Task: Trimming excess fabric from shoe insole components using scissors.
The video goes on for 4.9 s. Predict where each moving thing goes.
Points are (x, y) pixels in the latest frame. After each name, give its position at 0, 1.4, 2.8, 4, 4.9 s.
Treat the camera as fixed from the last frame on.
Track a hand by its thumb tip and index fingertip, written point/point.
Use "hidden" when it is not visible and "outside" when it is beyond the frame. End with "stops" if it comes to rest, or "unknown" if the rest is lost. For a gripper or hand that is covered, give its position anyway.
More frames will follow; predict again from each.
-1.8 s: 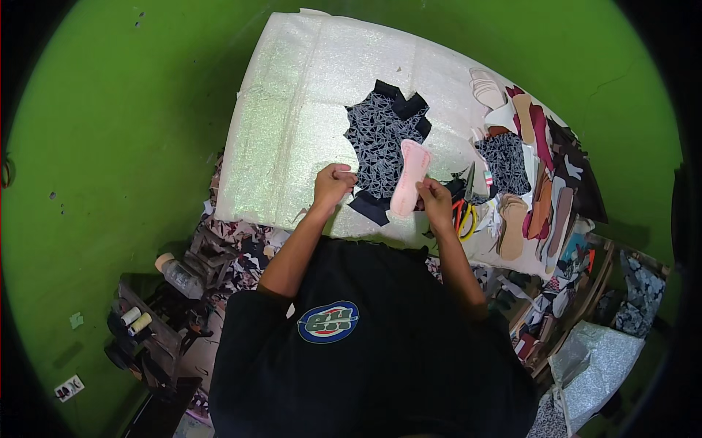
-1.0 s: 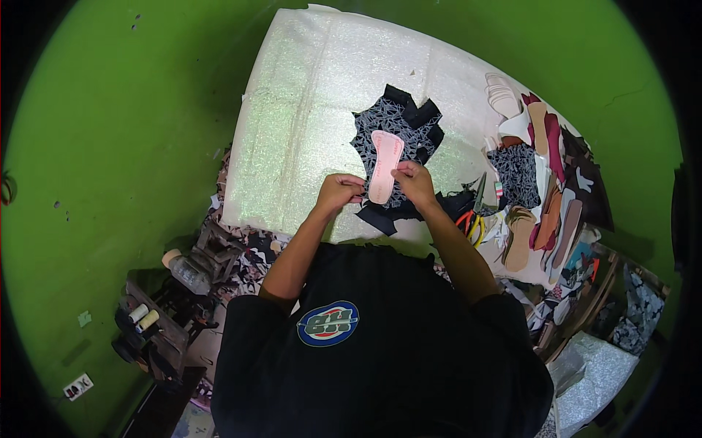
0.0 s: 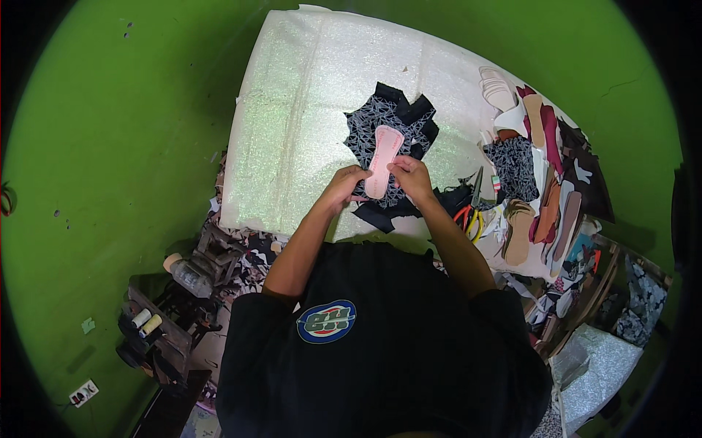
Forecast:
left hand: (371, 172)/(369, 178) (374, 177)/(373, 174) (376, 183)/(376, 161) (374, 183)/(378, 163) (380, 188)/(377, 165)
right hand: (389, 165)/(389, 164) (386, 177)/(385, 148) (384, 200)/(374, 140) stops

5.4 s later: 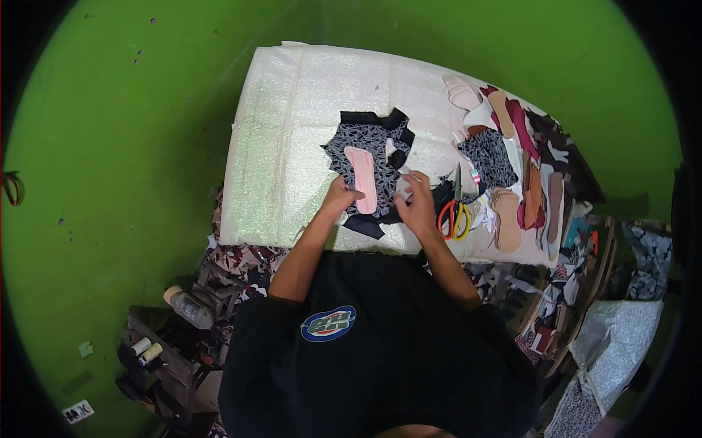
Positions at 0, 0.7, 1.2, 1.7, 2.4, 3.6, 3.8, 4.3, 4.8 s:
scissors with orange and yellow handles: (456, 204) (453, 201) (462, 200) (432, 191) (391, 177) (394, 177) (393, 176) (390, 177) (387, 178)
left hand: (370, 195)/(360, 184) (363, 197)/(353, 190) (364, 200)/(357, 190) (364, 198)/(360, 194) (369, 199)/(368, 197) (337, 186)/(355, 197) (338, 186)/(356, 194) (347, 184)/(360, 191) (367, 203)/(367, 198)
right hand: (395, 196)/(404, 177) (446, 219)/(462, 213) (449, 217)/(458, 216) (410, 210)/(418, 205) (379, 203)/(393, 196) (381, 202)/(390, 196) stops

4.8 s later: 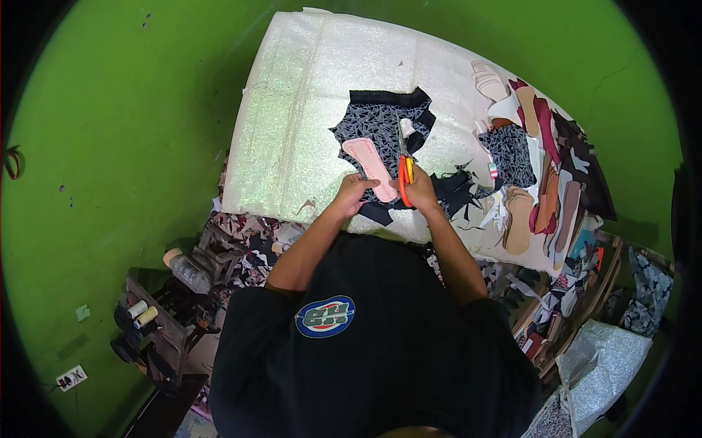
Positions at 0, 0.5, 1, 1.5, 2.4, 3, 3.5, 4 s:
pink insole: (372, 168) (371, 165) (369, 167) (379, 169) (386, 174) stops
scissors with orange and yellow handles: (404, 159) (407, 161) (427, 230) (420, 255) (412, 236) (415, 231) stops
left hand: (379, 183)/(380, 177) (382, 180)/(381, 173) (386, 189)/(380, 174) (401, 192)/(391, 181) (413, 190)/(397, 184) stops
right hand: (390, 183)/(401, 177) (396, 179)/(406, 176) (424, 237)/(417, 241) (419, 261)/(408, 265) (410, 237)/(396, 241) (414, 233)/(396, 238) (412, 232)/(396, 241) (420, 232)/(403, 244)

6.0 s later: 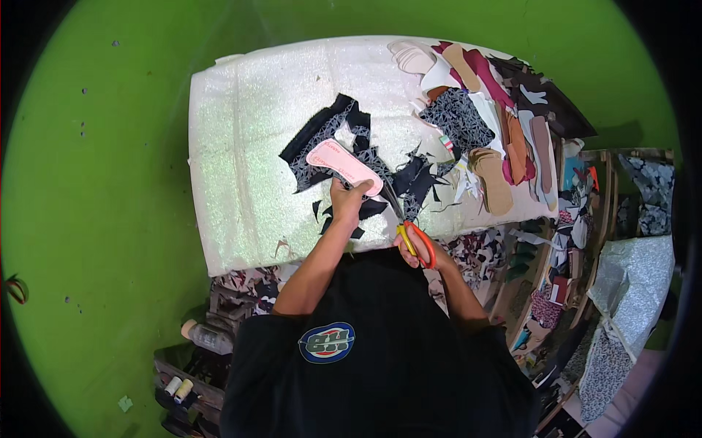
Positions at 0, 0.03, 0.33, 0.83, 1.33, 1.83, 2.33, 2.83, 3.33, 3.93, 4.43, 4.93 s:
pink insole: (346, 165) (345, 163) (341, 82) (344, 122) (339, 153) (337, 154) (335, 154) (338, 153) (339, 154) (341, 159) stops
black and gray patterned fabric: (331, 132) (331, 129) (327, 109) (355, 86) (346, 116) (346, 117) (346, 117) (351, 118) stops
scissors with orange and yellow handles: (404, 223) (405, 222) (409, 212) (412, 220) (395, 224) (386, 225) (382, 220) (385, 222) (383, 217) (382, 220) (383, 215) (383, 213)
left hand: (372, 182)/(358, 169) (371, 180)/(357, 167) (366, 106)/(345, 86) (361, 145)/(347, 128) (355, 174)/(347, 161) (351, 175)/(346, 162) (349, 175)/(345, 163) (351, 174)/(347, 162) (351, 174)/(347, 164) (355, 176)/(352, 169) (357, 178)/(352, 170) (360, 180)/(352, 171)
right hand: (411, 224)/(398, 245) (412, 224)/(397, 245) (419, 212)/(396, 234) (420, 220)/(400, 240) (399, 223)/(387, 245) (397, 221)/(372, 248) (394, 215)/(369, 242) (395, 220)/(373, 247) (391, 216)/(369, 239) (389, 221)/(370, 243) (386, 215)/(370, 236) (384, 213)/(374, 234)

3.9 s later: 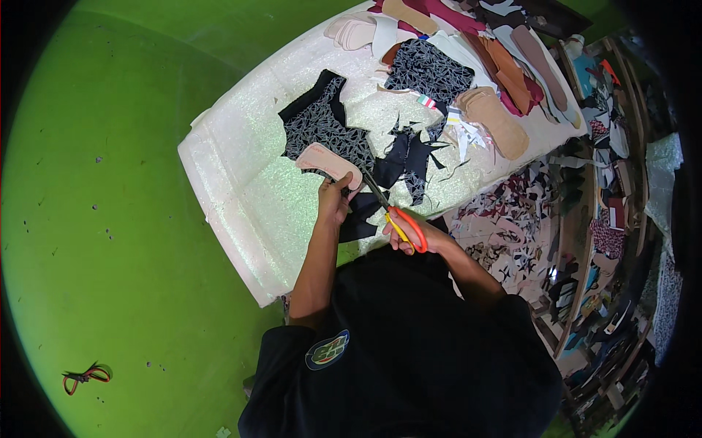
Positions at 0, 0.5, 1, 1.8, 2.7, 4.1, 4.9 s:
pink insole: (331, 164) (331, 164) (334, 164) (337, 165) (338, 171) (342, 175) (344, 176)
scissors with orange and yellow handles: (389, 209) (388, 204) (388, 202) (392, 202) (392, 192) (393, 185) (392, 184)
left hand: (350, 174)/(346, 168) (352, 176)/(346, 169) (356, 176)/(347, 170) (359, 177)/(349, 169) (361, 181)/(352, 173) (364, 184)/(356, 177) (367, 184)/(358, 177)
right hand: (393, 209)/(388, 234) (387, 205)/(386, 227) (386, 202)/(388, 224) (393, 204)/(399, 228) (394, 189)/(400, 218) (393, 177)/(401, 210) (391, 179)/(405, 205)

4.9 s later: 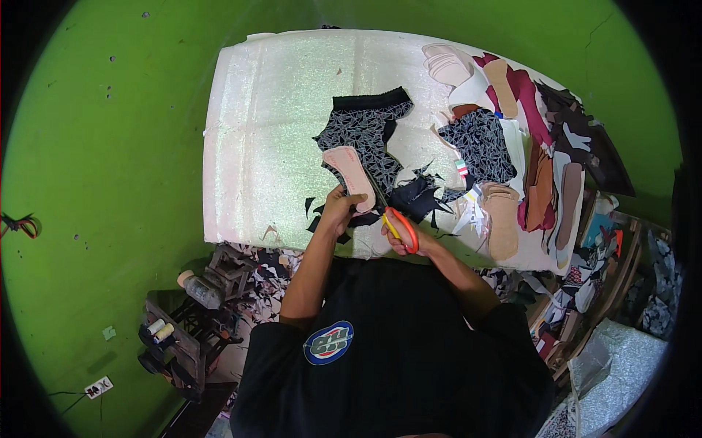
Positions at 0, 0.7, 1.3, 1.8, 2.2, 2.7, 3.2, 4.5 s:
scissors with orange and yellow handles: (387, 211) (385, 206) (386, 206) (387, 204) (387, 204) (401, 213) (400, 186) (390, 184)
left hand: (366, 196)/(362, 185) (367, 199)/(363, 189) (368, 201)/(363, 191) (369, 203)/(365, 193) (370, 201)/(365, 191) (372, 199)/(368, 189) (375, 199)/(369, 190) (355, 171)/(352, 167)
right hand: (390, 208)/(386, 234) (386, 203)/(383, 228) (389, 201)/(384, 227) (393, 196)/(382, 227) (389, 199)/(387, 226) (405, 217)/(405, 238) (381, 201)/(396, 202) (375, 205)/(383, 200)

